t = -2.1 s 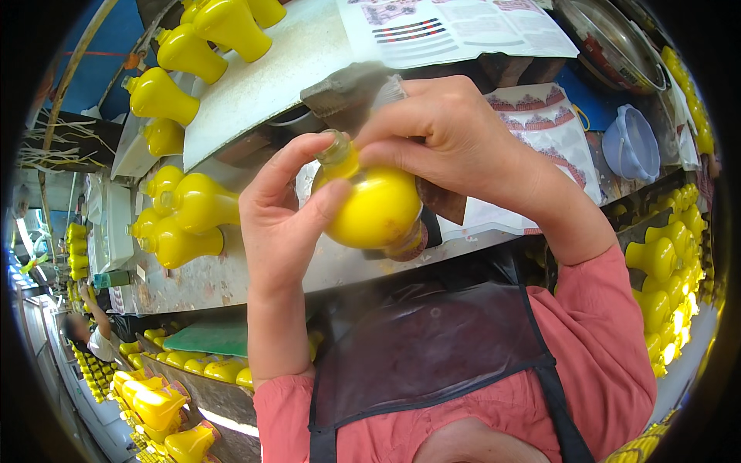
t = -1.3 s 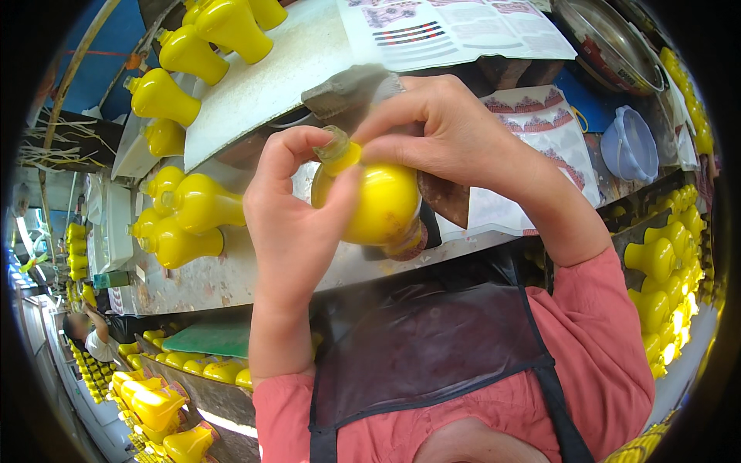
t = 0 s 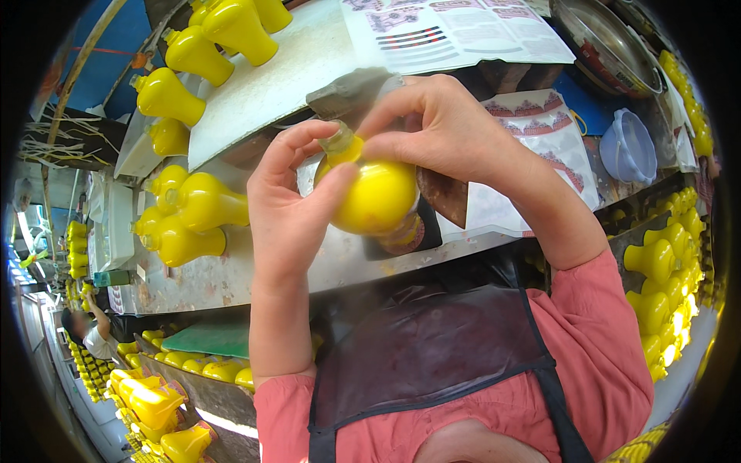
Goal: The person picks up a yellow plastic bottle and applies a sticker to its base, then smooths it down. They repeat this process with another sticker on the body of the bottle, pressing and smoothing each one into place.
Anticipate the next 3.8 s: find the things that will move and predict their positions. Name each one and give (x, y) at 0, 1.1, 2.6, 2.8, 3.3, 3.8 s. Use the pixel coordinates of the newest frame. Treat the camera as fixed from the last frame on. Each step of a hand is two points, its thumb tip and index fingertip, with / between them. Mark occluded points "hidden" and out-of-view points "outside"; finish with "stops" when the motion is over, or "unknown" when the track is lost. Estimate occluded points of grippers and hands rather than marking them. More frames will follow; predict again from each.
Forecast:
brown flat scraper: (445, 197) (450, 196) (449, 228) hidden hidden hidden
left hand: (349, 169)/(334, 130) (344, 166)/(336, 120) (356, 149)/(347, 135) (362, 154)/(352, 138) (360, 163)/(355, 149) (369, 175)/(354, 170)
right hand: (371, 150)/(369, 136) (378, 151)/(380, 131) (406, 169)/(391, 152) (406, 214)/(384, 208) (402, 228)/(390, 218) (408, 229)/(387, 224)

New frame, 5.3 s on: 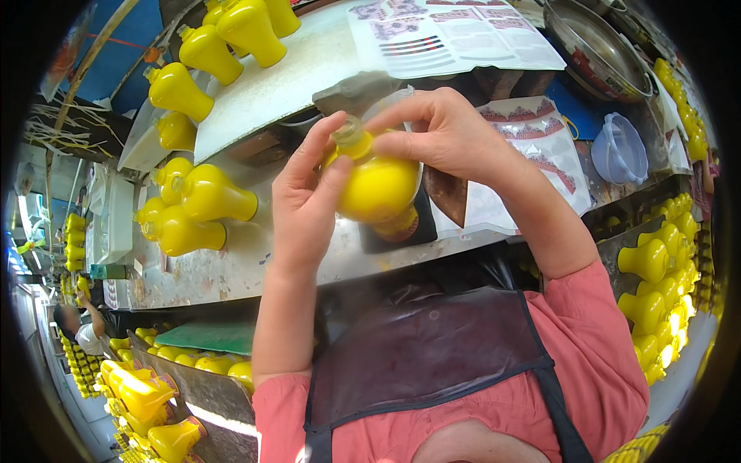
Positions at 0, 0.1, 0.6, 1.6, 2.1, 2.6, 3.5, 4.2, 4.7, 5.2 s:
yellow vase-shaped bottle: (377, 186) (378, 187) (376, 176) (371, 192) (371, 183) (373, 187) (376, 194) (379, 191) (386, 172) (394, 173)
brown flat scraper: (447, 194) (447, 194) hidden hidden hidden hidden (453, 211) (449, 254) (470, 232) (488, 212)
left hand: (351, 161)/(342, 118) (352, 161)/(343, 118) (362, 146)/(350, 126) (364, 161)/(347, 149) (364, 161)/(351, 144) (364, 169)/(353, 146) (365, 178)/(338, 127) (351, 173)/(346, 133) (343, 168)/(341, 126) (353, 174)/(352, 125)
right hand: (376, 147)/(370, 134) (377, 150)/(374, 136) (404, 197)/(374, 185) (410, 194)/(394, 177) (402, 222)/(380, 215) (411, 217)/(388, 210) (379, 165)/(373, 149) (408, 180)/(393, 146) (395, 222)/(373, 205) (408, 216)/(377, 197)

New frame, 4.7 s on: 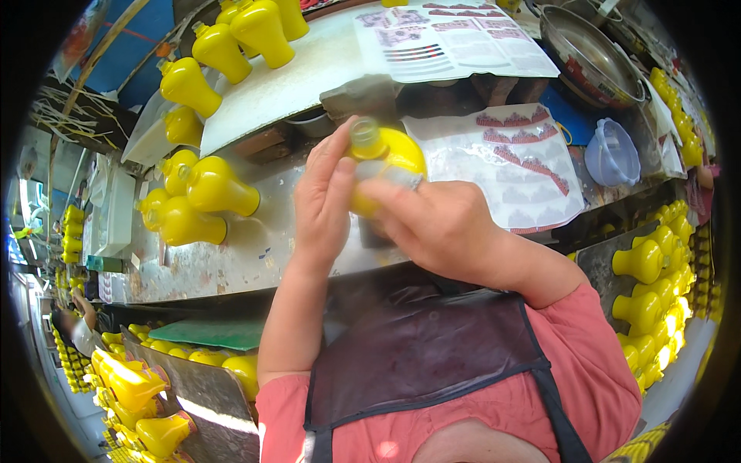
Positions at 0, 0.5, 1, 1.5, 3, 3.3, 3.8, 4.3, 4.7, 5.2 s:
yellow vase-shaped bottle: (387, 169) (394, 170) (422, 178) (195, 309) outside outside outside hidden hidden hidden
yellow vase-shaped bottle: (220, 188) (220, 188) (220, 188) (220, 188) (220, 188) (220, 188) (231, 185) (375, 165) (377, 157) (378, 153)
brown flat scraper: (467, 219) (483, 203) (498, 188) (453, 130) (379, 220) (398, 260) (467, 247) (444, 213) (434, 211) (425, 230)
left hand: (348, 158)/(347, 121) (357, 165)/(358, 119) (394, 154)/(377, 149) (143, 334)/(145, 340) outside (120, 324)/(103, 319) (217, 176)/(208, 165) (347, 101)/(341, 100) (371, 164)/(340, 139) (378, 172)/(338, 141)
right hand: (396, 210)/(376, 191) (408, 205)/(380, 184) (457, 108)/(445, 101) (389, 72)/(372, 76) (301, 219)/(295, 215) (322, 240)/(320, 241) (410, 205)/(403, 214) (398, 173)/(396, 127) (399, 166)/(407, 127) (396, 187)/(408, 137)

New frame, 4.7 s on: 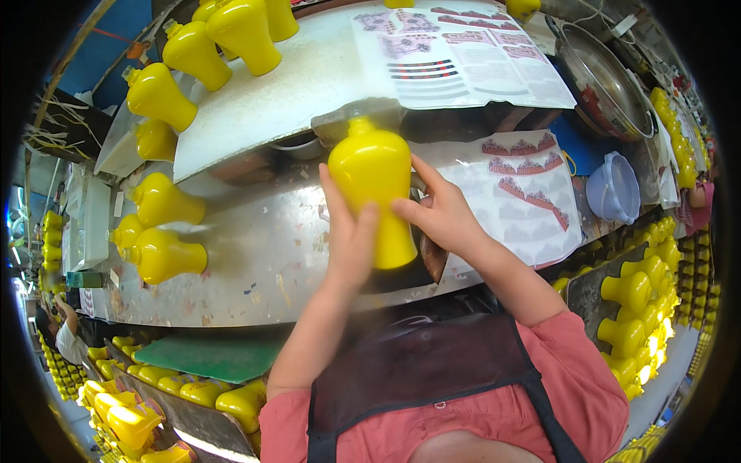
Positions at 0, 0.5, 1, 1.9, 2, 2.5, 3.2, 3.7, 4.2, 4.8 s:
yellow vase-shaped bottle: (373, 189) (374, 186) (373, 184) (357, 185) (356, 185) (353, 184) (373, 180) stops
brown flat scraper: (434, 255) (426, 279) (424, 294) (500, 267) (519, 260) (543, 258) (554, 259) (555, 296) (493, 313) (480, 281)
red patterned sticker strip: (536, 199) (536, 199) (536, 199) (536, 199) (536, 199) (534, 201) (528, 219) (526, 281) (443, 267) (394, 258)
left hand: (369, 204)/(332, 168) (377, 214)/(330, 171) (374, 215)/(321, 170) (354, 208)/(319, 176) (351, 208)/(317, 176) (349, 209)/(318, 176) (480, 258)/(479, 219) (462, 210)/(451, 187) (392, 231)/(338, 178) (348, 244)/(316, 206)
right hand: (399, 205)/(408, 156) (396, 230)/(411, 171) (400, 247)/(411, 187) (502, 223)/(501, 225) (527, 215)/(528, 217) (543, 219)/(547, 205) (532, 213)/(531, 214) (514, 248)/(515, 249) (458, 271)/(446, 242) (433, 249)/(425, 227)

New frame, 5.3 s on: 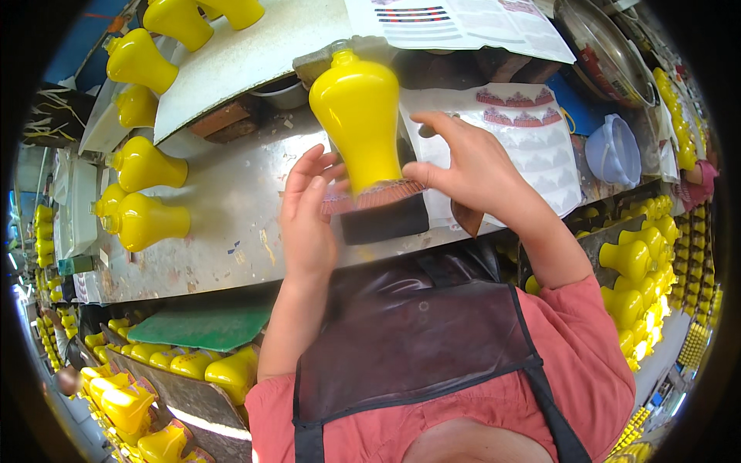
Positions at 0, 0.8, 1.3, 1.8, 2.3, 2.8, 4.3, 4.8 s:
brown flat scraper: (467, 215) (436, 223) (446, 231) (465, 230) (453, 204) (436, 232) stops
left hand: (336, 180)/(318, 144) (364, 186)/(334, 142) (318, 184)/(311, 152) (367, 189)/(331, 150) (392, 209)/(339, 152) (362, 189)/(335, 151) (363, 184)/(332, 143) (363, 184)/(333, 144)
right hand: (414, 172)/(420, 121) (393, 176)/(404, 118) (403, 184)/(399, 133) (414, 192)/(420, 191) (430, 156)/(434, 142) (395, 182)/(400, 129) stops

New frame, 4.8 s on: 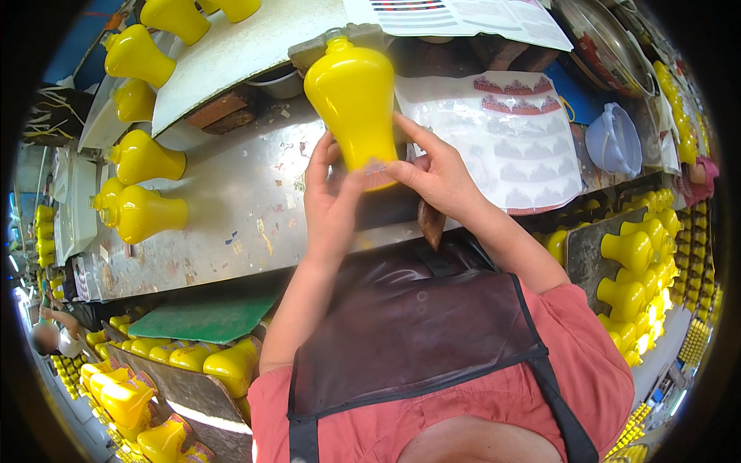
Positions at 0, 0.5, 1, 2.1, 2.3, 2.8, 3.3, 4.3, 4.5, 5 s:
brown flat scraper: (431, 221) (404, 161) (393, 153) (363, 195) (409, 160) (399, 159) (384, 143) (406, 211) (410, 222) (412, 221)
red patterned sticker strip: (375, 177) (363, 175) (378, 176) (377, 170) (378, 173) (375, 171) (383, 167) stops
left hand: (360, 170)/(330, 132) (372, 179)/(329, 129) (360, 180)/(329, 129) (343, 196)/(345, 169) (385, 208)/(357, 168) (382, 208)/(348, 168) (387, 210)/(349, 165) (384, 210)/(351, 162) (384, 211)/(348, 164) (383, 195)/(347, 155)
right hand: (391, 165)/(398, 114) (414, 139)/(411, 125) (402, 162)/(391, 146) (383, 212)/(365, 201) (420, 151)/(424, 131) (405, 161)/(405, 135) (403, 141)/(389, 123) (385, 182)/(402, 105) (376, 180)/(398, 98) (379, 181)/(402, 96)

